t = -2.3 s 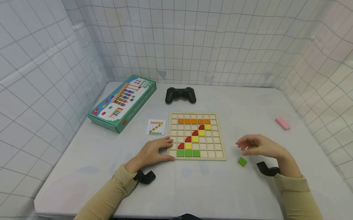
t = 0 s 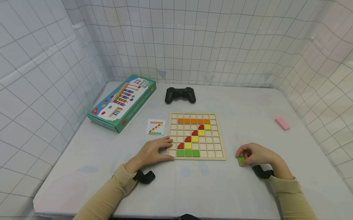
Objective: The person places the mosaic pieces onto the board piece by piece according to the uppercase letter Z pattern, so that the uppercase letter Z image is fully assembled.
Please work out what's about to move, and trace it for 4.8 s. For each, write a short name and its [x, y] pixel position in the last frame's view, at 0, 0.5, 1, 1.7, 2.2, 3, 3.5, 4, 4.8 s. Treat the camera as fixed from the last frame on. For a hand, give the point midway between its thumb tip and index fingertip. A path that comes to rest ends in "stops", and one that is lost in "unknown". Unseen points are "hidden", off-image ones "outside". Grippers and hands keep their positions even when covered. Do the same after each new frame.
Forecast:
green square mosaic tile: [241, 161] [238, 160] [226, 155] [205, 153] stops
right hand: [233, 161] [231, 160] [220, 157] [198, 151] [199, 149] [226, 139] [238, 139] [243, 141] [248, 146]

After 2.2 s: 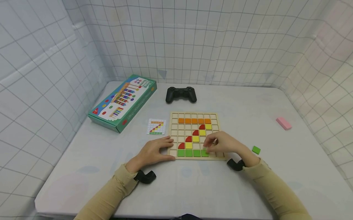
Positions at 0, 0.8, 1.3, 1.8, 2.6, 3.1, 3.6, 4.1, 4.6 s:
green square mosaic tile: [256, 150] [256, 150] [256, 150] [256, 150] [256, 150] [256, 149] [256, 148] [242, 145] hidden
right hand: [200, 149] [227, 139] [239, 138] [244, 141] [249, 146] [249, 148] [249, 148] [234, 146] unknown

